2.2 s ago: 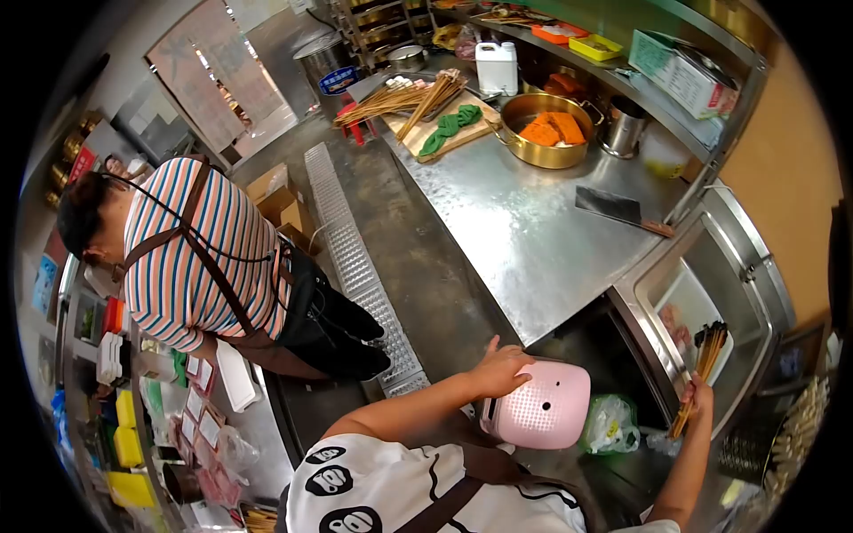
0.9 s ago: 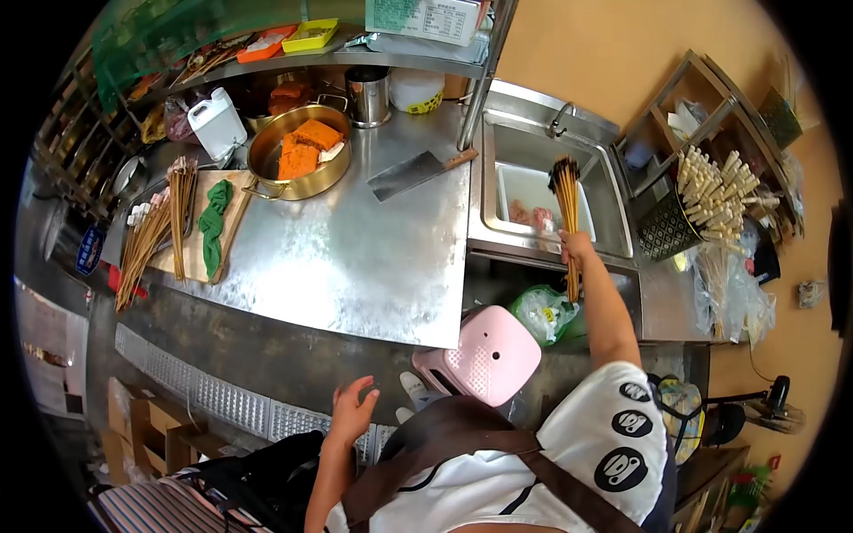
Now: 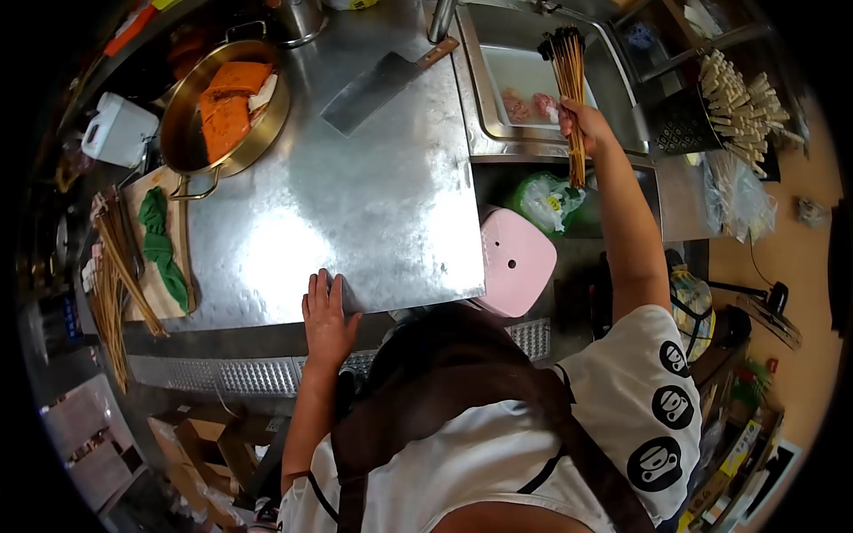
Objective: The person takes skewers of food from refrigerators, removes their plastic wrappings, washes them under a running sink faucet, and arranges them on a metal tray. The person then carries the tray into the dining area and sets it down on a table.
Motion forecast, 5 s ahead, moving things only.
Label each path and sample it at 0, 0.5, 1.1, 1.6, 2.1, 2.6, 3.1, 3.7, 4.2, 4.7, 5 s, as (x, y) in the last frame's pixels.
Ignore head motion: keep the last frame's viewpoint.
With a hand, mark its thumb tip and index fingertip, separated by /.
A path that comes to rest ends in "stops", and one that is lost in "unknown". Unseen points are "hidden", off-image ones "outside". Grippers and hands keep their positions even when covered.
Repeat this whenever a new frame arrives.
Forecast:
bundle of skewers with black food: (572, 100) (571, 77) (563, 116) (251, 149) (77, 372) (77, 404) (89, 336) (96, 324) (99, 321) (96, 322) (87, 321)
bundle of skewers with pale brown meat: (124, 260) (124, 260) (124, 260) (124, 260) (124, 260) (124, 260) (124, 260) (124, 260) (124, 260) (117, 249) (103, 259)
bunch of skewers with white food: hidden hidden (100, 316) (100, 316) (100, 316) (100, 316) (100, 316) (101, 295) (103, 300) (103, 300) (92, 304)
left hand: (356, 316)/(337, 277) (358, 312)/(335, 274) (350, 312)/(328, 279) (207, 293)/(162, 243) (81, 364)/(76, 359) (74, 405)/(70, 386) (90, 338)/(91, 324) (96, 322)/(93, 312) (99, 319)/(94, 310) (89, 309)/(92, 307) (79, 308)/(82, 304)
right hand: (559, 97)/(559, 107) (558, 77)/(559, 88) (553, 120)/(555, 133) (254, 231)/(260, 206) (111, 337)/(97, 313) (134, 234)/(136, 213) (89, 329)/(85, 322) (105, 323)/(109, 316) (73, 297)/(66, 283) (109, 255)/(121, 232) (98, 263)/(107, 243)

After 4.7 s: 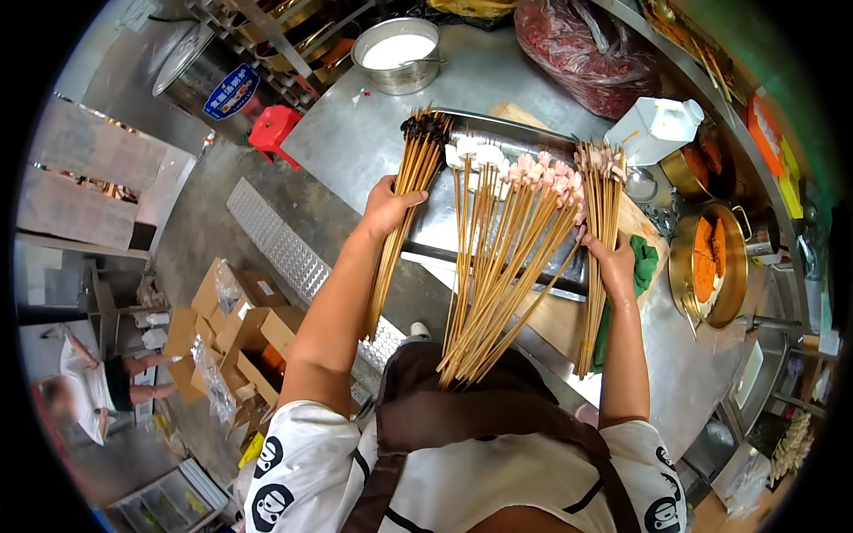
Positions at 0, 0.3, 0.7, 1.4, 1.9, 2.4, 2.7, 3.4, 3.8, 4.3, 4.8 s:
bundle of skewers with black food: (404, 213) (388, 192) (308, 178) (147, 238) (152, 240) (146, 236) (152, 241) (147, 250) (137, 243) (115, 239) (104, 231)
rectangular metal tray: (496, 207) (494, 188) (439, 142) (165, 176) (157, 183) (139, 179) (144, 179) (139, 208) (133, 213) (113, 222) (104, 220)
green cloth: (641, 266) (641, 266) (641, 266) (641, 266) (641, 266) (641, 266) (641, 266) (345, 176) (253, 161) (202, 153) (123, 171)
bundle of skewers with pale brown meat: (598, 247) (594, 240) (533, 172) (188, 121) (161, 130) (176, 106) (171, 101) (144, 140) (135, 159) (110, 184) (100, 191)
bunch of skewers with white food: (472, 227) (460, 210) (370, 188) (164, 199) (159, 204) (161, 199) (156, 198) (159, 210) (145, 217) (120, 224) (108, 221)
bunch of skewers with pink meat: (516, 260) (500, 244) (407, 202) (167, 178) (165, 177) (170, 165) (168, 162) (162, 174) (147, 187) (122, 200) (111, 203)
left hand: (424, 194)/(406, 182) (410, 171)/(394, 160) (314, 148)/(311, 146) (129, 223)/(140, 227) (144, 235)/(148, 231) (140, 220)/(144, 218) (138, 232)/(142, 228) (133, 254)/(136, 247) (127, 251)/(129, 246) (110, 246)/(111, 243) (99, 238)/(100, 236)
right hand: (587, 237)/(603, 229) (583, 233)/(600, 227) (512, 160)/(536, 157) (181, 129)/(192, 114) (155, 138)/(163, 127) (129, 119)/(141, 92) (613, 236)/(631, 244) (394, 139)/(408, 148) (236, 138)/(248, 137) (189, 148)/(194, 153) (117, 164)/(119, 166)

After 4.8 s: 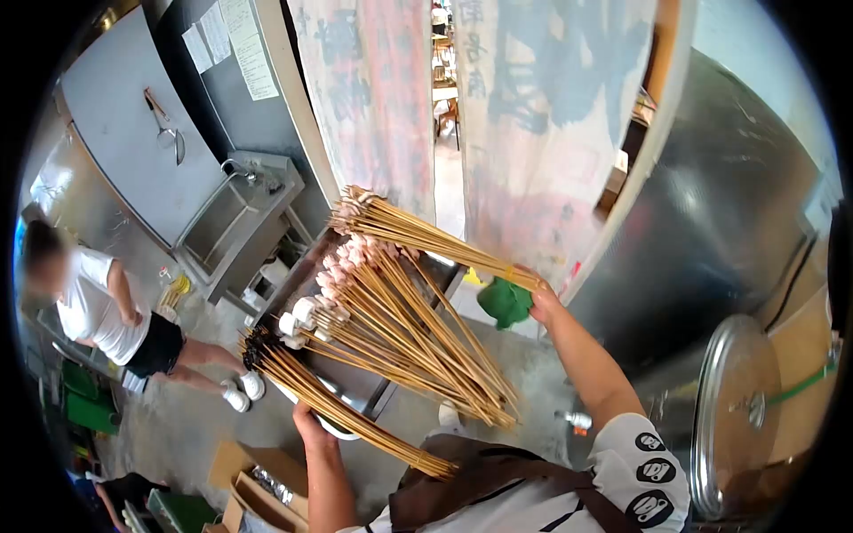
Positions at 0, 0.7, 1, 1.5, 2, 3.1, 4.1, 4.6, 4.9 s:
bundle of skewers with black food: (340, 406) (316, 403) (326, 396) (312, 365) (324, 353) (487, 170) (602, 75) (626, 64) (637, 56)
rectangular metal tray: (360, 326) (342, 318) (353, 325) (345, 330) (358, 325) (513, 144) (609, 65) (629, 57) (640, 51)
green cloth: (505, 301) (635, 205) (621, 207) (646, 328) (457, 530) (579, 327) (667, 135) (675, 104) (678, 102)
bundle of skewers with pale brown meat: (426, 237) (422, 235) (437, 261) (415, 308) (433, 335) (566, 128) (630, 60) (646, 54) (654, 48)
bunch of skewers with white food: (367, 353) (354, 351) (364, 356) (345, 342) (357, 345) (513, 156) (610, 71) (631, 61) (642, 54)
bunch of skewers with pink meat: (413, 326) (399, 322) (409, 338) (381, 365) (390, 375) (542, 157) (622, 72) (640, 63) (650, 56)
left hand: (309, 393)/(316, 386) (295, 392)/(300, 381) (306, 384)/(312, 374) (305, 347)/(314, 346) (314, 328)/(326, 327) (472, 154)/(479, 153) (594, 67)/(597, 67) (619, 57)/(621, 58) (631, 50)/(632, 50)
right hand: (517, 271)/(511, 264) (630, 180)/(639, 173) (649, 157)/(657, 154) (725, 279)/(733, 276) outside (591, 372)/(588, 370) (666, 186)/(664, 186) (679, 126)/(678, 128) (683, 124)/(682, 126)

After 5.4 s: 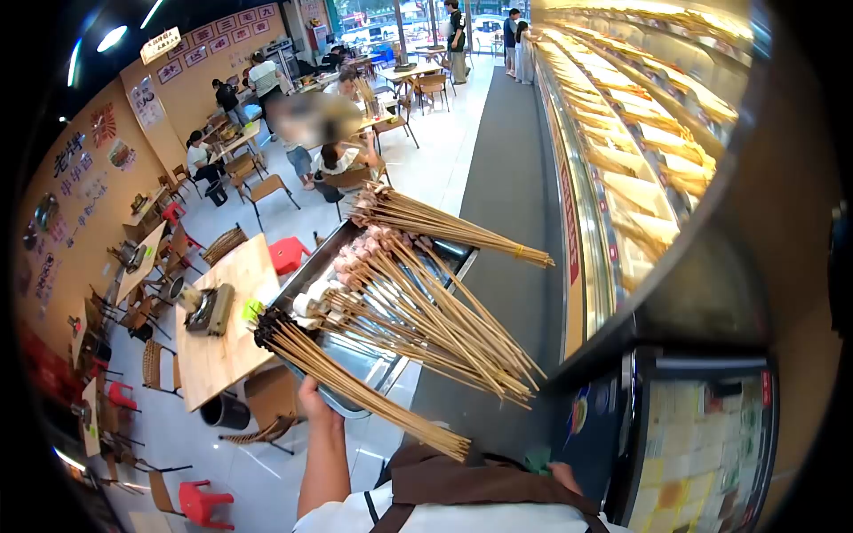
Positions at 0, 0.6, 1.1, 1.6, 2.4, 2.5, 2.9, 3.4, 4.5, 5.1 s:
bundle of skewers with black food: (357, 386) (430, 163) (443, 109) (446, 82) (442, 68) (441, 67) (437, 69) (431, 74) stops
rectangular metal tray: (373, 317) (437, 144) (441, 100) (445, 78) (439, 65) (439, 64) (433, 66) (427, 72) stops
green cloth: (537, 461) (567, 330) (549, 220) (535, 159) (517, 106) (520, 101) (508, 95) (489, 81) (430, 67) (416, 79)
bundle of skewers with pale brown meat: (449, 227) (472, 142) (461, 113) (462, 91) (446, 77) (445, 76) (436, 80) (434, 85) (427, 95) (427, 95)
bunch of skewers with white food: (380, 333) (446, 145) (451, 99) (451, 75) (444, 63) (443, 62) (438, 65) (432, 71) stops
bunch of skewers with pink meat: (429, 306) (470, 137) (465, 95) (461, 73) (451, 60) (450, 59) (443, 62) (435, 68) (429, 73) (429, 73)
left hand: (317, 370)/(326, 363) (412, 145)/(416, 145) (430, 96)/(432, 97) (437, 75)/(438, 75) (437, 64)/(436, 64) (436, 63)/(435, 63) (433, 66)/(432, 67) stops
right hand: (547, 462)/(547, 463) (570, 292)/(572, 296) (549, 168)/(553, 173) (532, 130)/(533, 135) (510, 83)/(511, 86) (507, 81)/(509, 84) (497, 77)/(497, 80) (480, 66)/(482, 68) (429, 51)/(428, 52) (440, 63)/(438, 64)

